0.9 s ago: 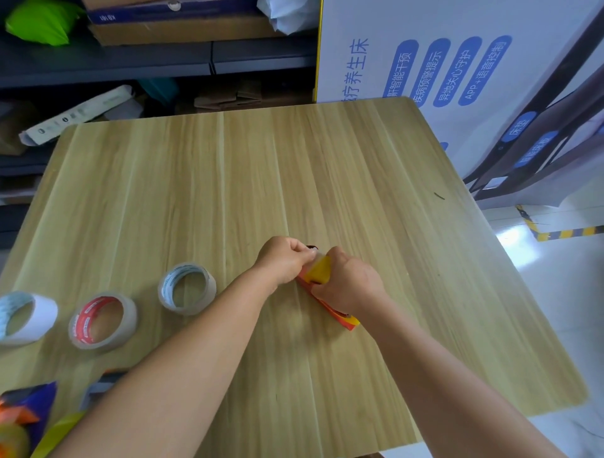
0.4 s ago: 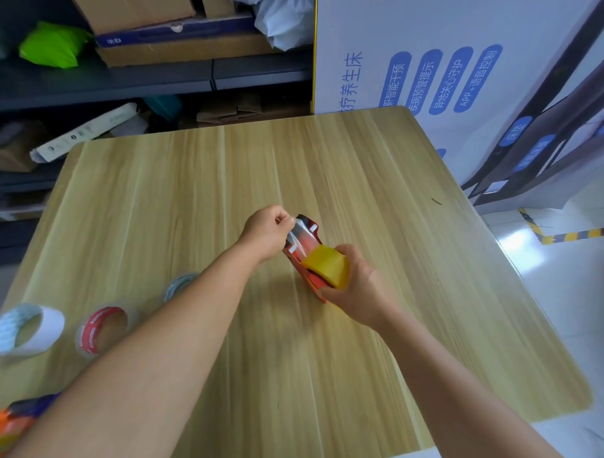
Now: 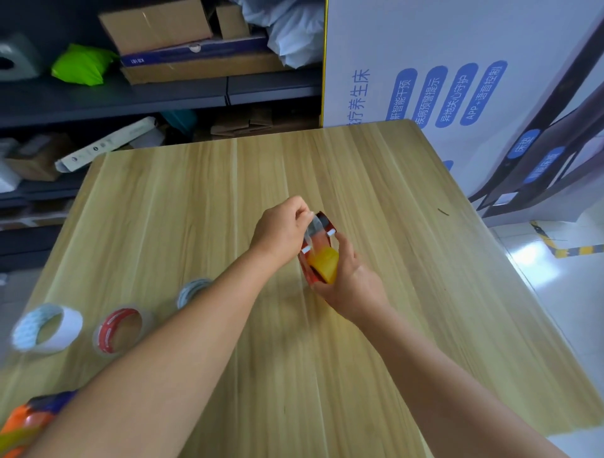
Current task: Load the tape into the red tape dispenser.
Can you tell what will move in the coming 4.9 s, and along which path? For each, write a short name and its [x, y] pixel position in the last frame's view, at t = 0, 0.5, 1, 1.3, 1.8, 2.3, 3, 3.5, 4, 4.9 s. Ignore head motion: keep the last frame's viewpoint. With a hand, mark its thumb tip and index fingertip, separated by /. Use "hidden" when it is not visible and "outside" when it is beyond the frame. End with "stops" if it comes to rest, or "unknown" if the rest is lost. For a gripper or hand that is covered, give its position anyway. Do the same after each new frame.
red tape dispenser with yellow tape roll: [322, 258] [322, 275] [334, 268] [339, 282] [350, 283] [353, 280] [337, 278] [328, 280] [313, 306] outside
left hand: [308, 208]/[302, 221] [313, 205]/[308, 217] [316, 188]/[315, 203] [316, 134]/[318, 147] [274, 121]/[286, 128] [244, 227]/[246, 221] [299, 292]/[296, 286] [310, 309]/[305, 289] [325, 342]/[299, 314] outside
right hand: [311, 276]/[340, 230] [301, 277]/[339, 230] [313, 267]/[340, 227] [317, 283]/[339, 240] [329, 278]/[347, 241] [340, 275]/[353, 227] [324, 262]/[338, 214] [309, 258]/[325, 217] [288, 270]/[300, 228] [190, 437]/[221, 370]

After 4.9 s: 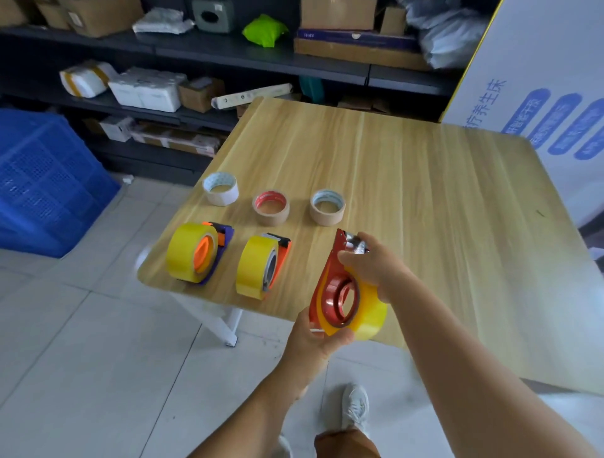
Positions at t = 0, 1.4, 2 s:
red tape dispenser with yellow tape roll: [345, 293] [332, 277] [332, 278]
left hand: [361, 337]/[342, 309] [321, 276]/[326, 295] [318, 268]/[316, 256]
right hand: [341, 253]/[358, 232] [326, 250]/[336, 248] [331, 262]/[328, 267]

